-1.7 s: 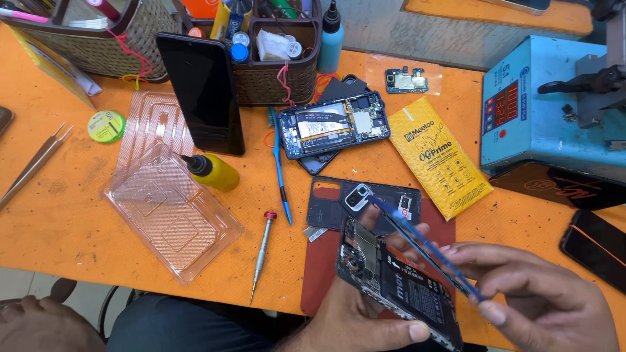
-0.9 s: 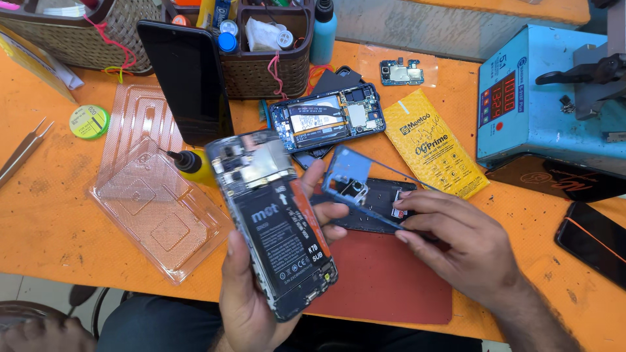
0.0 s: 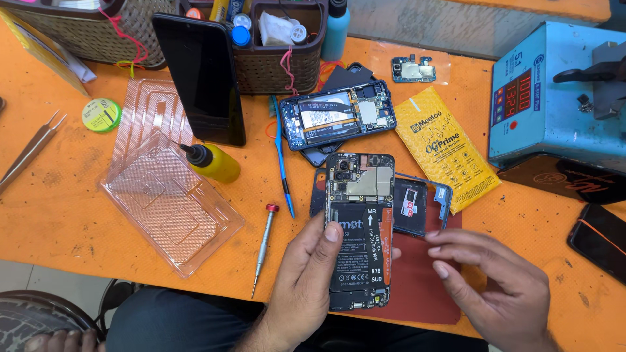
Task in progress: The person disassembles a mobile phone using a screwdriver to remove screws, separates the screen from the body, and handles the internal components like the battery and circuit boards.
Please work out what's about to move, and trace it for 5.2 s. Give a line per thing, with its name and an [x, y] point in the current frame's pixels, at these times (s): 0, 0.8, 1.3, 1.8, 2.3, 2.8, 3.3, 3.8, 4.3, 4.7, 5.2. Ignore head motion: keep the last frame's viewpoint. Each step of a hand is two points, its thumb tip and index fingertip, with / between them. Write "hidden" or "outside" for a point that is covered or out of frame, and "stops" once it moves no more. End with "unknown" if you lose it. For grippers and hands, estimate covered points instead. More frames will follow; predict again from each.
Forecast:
opened phone with black moto battery: [359, 232] [369, 237] [386, 247] [386, 244] [388, 249] [391, 252] [419, 311] [426, 293] [420, 290] [412, 283] [416, 285]
red-capped precision screwdriver: [263, 249] [263, 249] [263, 249] [263, 249] [263, 249] [263, 249] [263, 249] [263, 249] [263, 249] [263, 249] [251, 242]
left hand: [331, 225]/[368, 215] [346, 231]/[378, 221] [369, 247]/[393, 231] [381, 253]/[390, 228] [373, 248]/[395, 231] [384, 260]/[398, 232] [418, 316]/[428, 274] [372, 276]/[366, 242] [343, 303]/[341, 271] [297, 260]/[284, 245] [262, 258]/[226, 216]
right hand: [438, 263]/[438, 250] [433, 272]/[430, 257] [423, 238]/[423, 219] [414, 230]/[419, 214] [425, 227]/[426, 217] [454, 252]/[457, 233] outside/[443, 262] [431, 333]/[452, 270] [414, 310]/[422, 264] [388, 286]/[397, 244] [408, 294]/[417, 263]

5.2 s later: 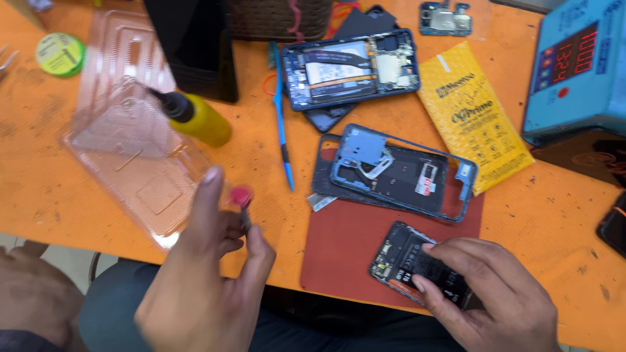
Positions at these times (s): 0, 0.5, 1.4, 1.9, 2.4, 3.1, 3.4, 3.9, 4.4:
red-capped precision screwdriver: [245, 217] [352, 259] [431, 261] hidden hidden hidden [383, 235] [378, 233] [331, 228]
left hand: [256, 234]/[213, 184] [360, 251]/[332, 245] [429, 267]/[488, 259] [432, 285]/[464, 248] [426, 270]/[452, 241] [419, 253]/[424, 217] [400, 251]/[370, 199] [401, 252]/[365, 193] [352, 236]/[309, 206]
right hand: [419, 279]/[435, 248] [412, 283]/[424, 253] [421, 286]/[425, 255] [418, 285]/[433, 246] [420, 286]/[432, 252] [420, 283]/[429, 250] [411, 273]/[424, 244] [406, 271]/[421, 243] [420, 203]/[418, 188]

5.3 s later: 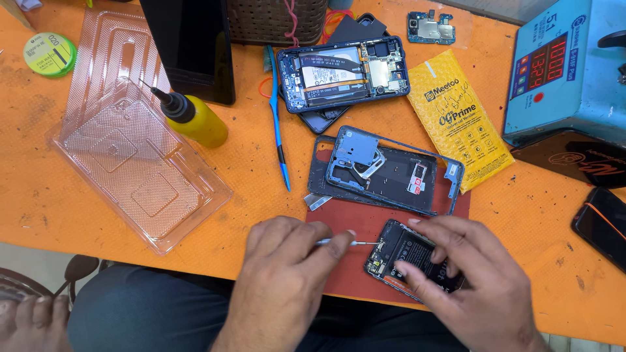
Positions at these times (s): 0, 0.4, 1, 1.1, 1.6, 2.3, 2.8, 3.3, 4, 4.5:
opened phone with black moto battery: [423, 264] [417, 261] [415, 263] [415, 262] [426, 272] [426, 272] [426, 272] [416, 269] [411, 270] [420, 272]
small black speaker module: [389, 235] [389, 235] [389, 235] [389, 235] [447, 213] [422, 154] [411, 156] stops
left hand: [328, 263]/[344, 235] [341, 267]/[356, 239] [345, 260]/[357, 243] [349, 261]/[357, 241] [343, 249]/[349, 228] [345, 248]/[348, 226] [337, 252]/[343, 229] [335, 259]/[338, 232] [334, 259]/[336, 238] [333, 261]/[333, 242]
right hand: [403, 270]/[418, 223] [385, 271]/[404, 218] [384, 270]/[401, 223] [384, 269]/[401, 222] [447, 217]/[452, 202] [432, 165]/[435, 155] [433, 185]/[426, 171] [394, 282]/[397, 256] [389, 284]/[391, 270] [396, 283]/[393, 263]

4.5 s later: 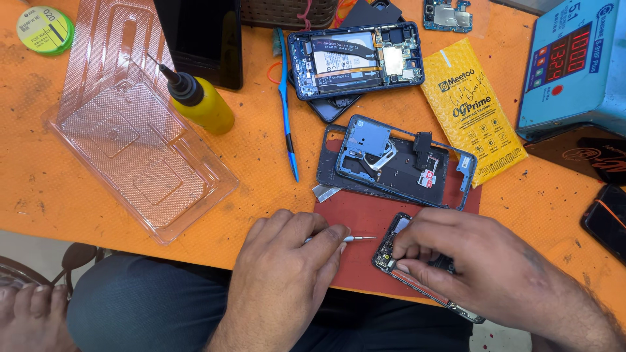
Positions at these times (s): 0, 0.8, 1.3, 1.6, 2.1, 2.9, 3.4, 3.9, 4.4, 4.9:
opened phone with black moto battery: [426, 265] [427, 261] [439, 268] [439, 268] [439, 268] [421, 257] [432, 256] stops
red-capped precision screwdriver: [335, 239] [349, 254] [350, 253] [350, 252] [348, 251] [343, 250] stops
small charging circuit board: [386, 251] [397, 257] [413, 255] [428, 248] [421, 246] [422, 243] stops
left hand: [340, 252]/[341, 232] [348, 268]/[347, 248] [349, 263]/[347, 246] [348, 264]/[345, 244] [345, 262]/[343, 245] [343, 262]/[341, 244] stops
right hand: [401, 275]/[398, 255] [397, 280]/[409, 243] [423, 259]/[415, 244] [441, 245]/[430, 220] [439, 245]/[432, 230] [385, 279]/[386, 265] [385, 280]/[387, 267] [386, 281]/[390, 265] [385, 274]/[391, 257] [393, 276]/[395, 260]

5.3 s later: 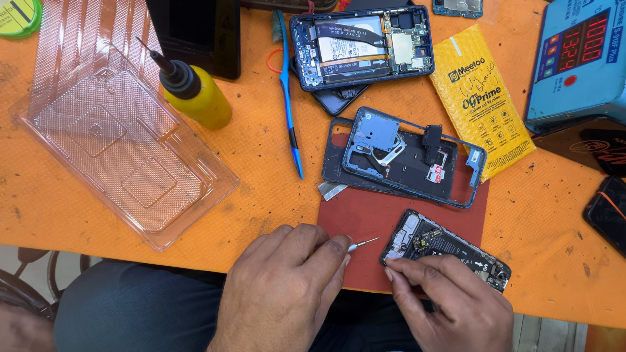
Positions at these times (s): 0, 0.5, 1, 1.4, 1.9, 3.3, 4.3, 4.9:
red-capped precision screwdriver: [349, 248] [350, 249] [351, 253] [339, 261] [343, 262] [346, 258] [347, 259] [345, 272]
left hand: [343, 263]/[342, 244] [344, 267]/[343, 245] [345, 271]/[344, 249] [342, 285]/[353, 252] [345, 287]/[353, 256] [335, 279]/[347, 249] [352, 265]/[342, 246] [353, 282]/[348, 268]
right hand: [391, 273]/[394, 258] [394, 276]/[395, 259] [394, 273]/[397, 256] [397, 273]/[398, 256] [399, 270]/[402, 256] [403, 279]/[417, 262] [480, 288]/[461, 224] [424, 312]/[425, 295]

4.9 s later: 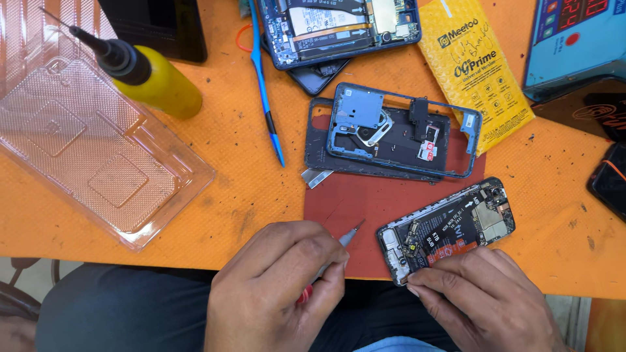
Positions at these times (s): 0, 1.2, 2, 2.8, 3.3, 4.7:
opened phone with black moto battery: [446, 230] [445, 233] [447, 231] [448, 230] [447, 233] [418, 236]
red-capped precision screwdriver: [331, 256] [353, 286] [362, 281] [364, 277] [330, 276] [373, 311]
left hand: [340, 266]/[333, 252] [387, 286]/[375, 273] [391, 285]/[377, 274] [393, 284]/[379, 272] [364, 265]/[354, 256] [397, 268]/[393, 226]
right hand: [419, 293]/[419, 277] [417, 295]/[428, 280] [415, 292]/[423, 278] [411, 298]/[408, 282] [456, 290]/[465, 278] [459, 259]/[421, 212]

